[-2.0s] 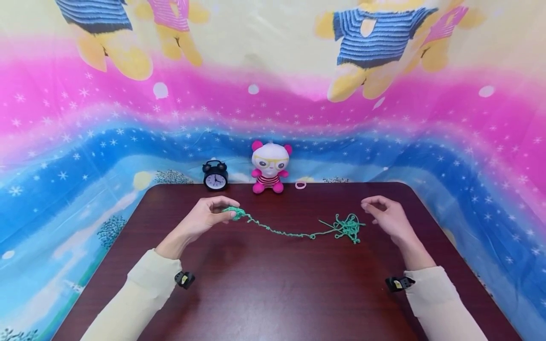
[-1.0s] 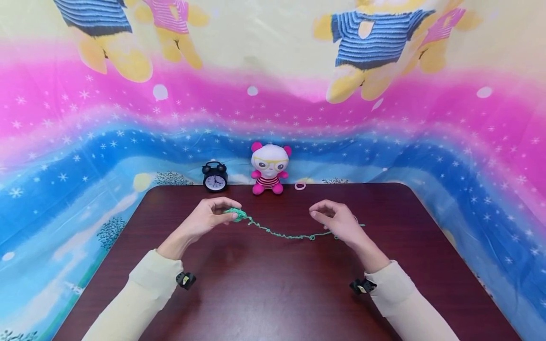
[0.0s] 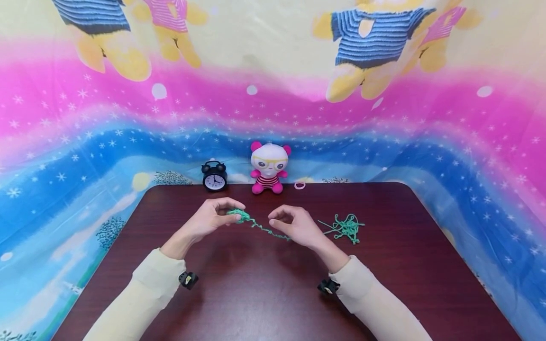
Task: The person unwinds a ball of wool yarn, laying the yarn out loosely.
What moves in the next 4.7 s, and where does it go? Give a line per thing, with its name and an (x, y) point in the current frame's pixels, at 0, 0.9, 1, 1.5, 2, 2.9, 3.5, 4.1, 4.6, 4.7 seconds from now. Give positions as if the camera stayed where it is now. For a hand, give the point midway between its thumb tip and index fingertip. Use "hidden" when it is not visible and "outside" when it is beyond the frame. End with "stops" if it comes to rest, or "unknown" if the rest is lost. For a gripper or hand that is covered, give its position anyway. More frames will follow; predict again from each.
green wool yarn: (241, 216) (245, 218) (246, 218) (243, 213) (237, 211) (234, 212) (229, 212) (235, 218) stops
left hand: (245, 213) (250, 215) (249, 215) (244, 213) (245, 211) (241, 214) (237, 211) (234, 213) stops
right hand: (272, 221) (257, 225) (259, 225) (276, 217) (287, 211) (316, 198) (339, 192) (367, 190) (386, 188) (389, 187)

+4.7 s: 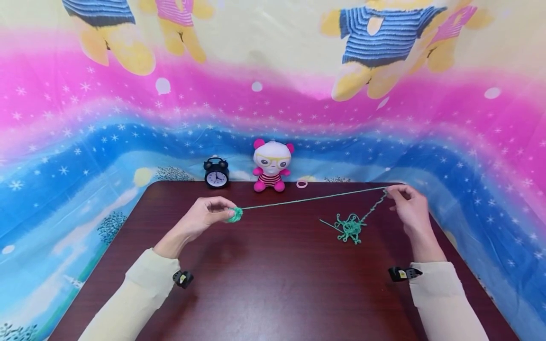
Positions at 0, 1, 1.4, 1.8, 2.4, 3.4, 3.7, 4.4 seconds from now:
right hand: (393, 188) (397, 194) (390, 199) (383, 200) (350, 203) (299, 214) (286, 217) (267, 221)

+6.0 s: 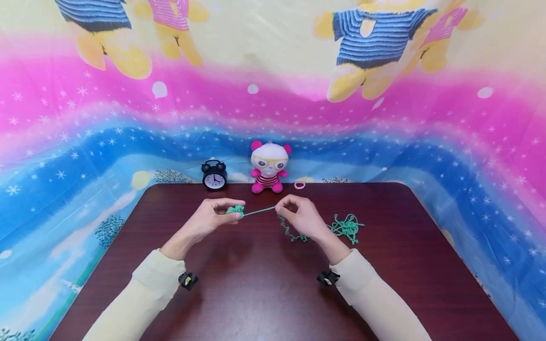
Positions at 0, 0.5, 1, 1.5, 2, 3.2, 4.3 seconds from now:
left hand: (245, 210) (241, 211) (241, 212) (241, 214) (235, 212) (226, 207) (232, 205)
right hand: (279, 209) (293, 202) (311, 191) (329, 184) (350, 182) (403, 184) (373, 210)

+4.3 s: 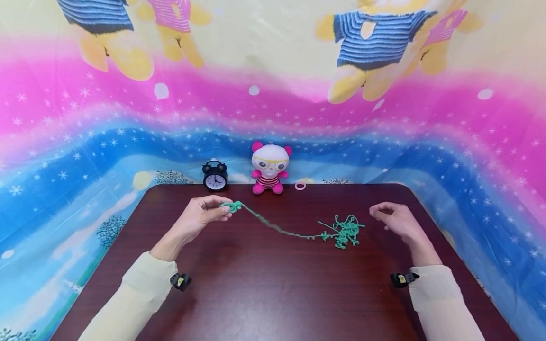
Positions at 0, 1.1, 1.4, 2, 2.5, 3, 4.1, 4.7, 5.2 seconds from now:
green wool yarn: (235, 207) (236, 211) (237, 212) (240, 213) (242, 215) (245, 217) (241, 209) (233, 213) (238, 215)
left hand: (233, 206) (235, 209) (236, 209) (239, 210) (242, 212) (244, 214) (242, 207) (239, 211) (237, 212)
right hand: (374, 211) (325, 210) (310, 211) (284, 216) (268, 218) (257, 220) (281, 214) (301, 202) (325, 190)

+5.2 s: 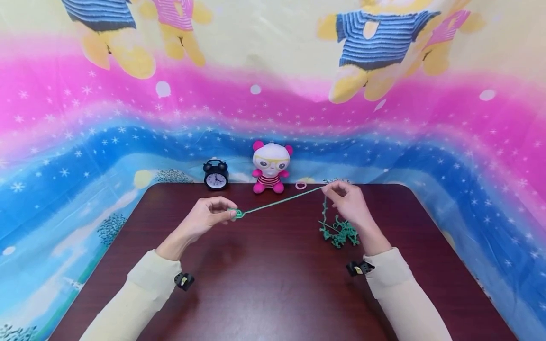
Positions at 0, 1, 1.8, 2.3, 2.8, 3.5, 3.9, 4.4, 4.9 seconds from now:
right hand: (326, 190) (370, 182) (362, 202) (345, 204) (317, 206) (275, 217) (264, 221) (254, 224) (269, 218)

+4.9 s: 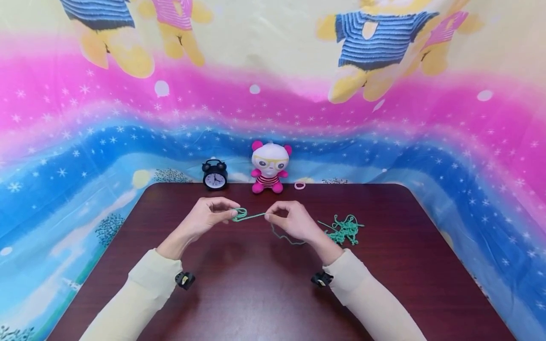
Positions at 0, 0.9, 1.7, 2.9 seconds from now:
right hand: (268, 218) (292, 205) (294, 204) (327, 195)

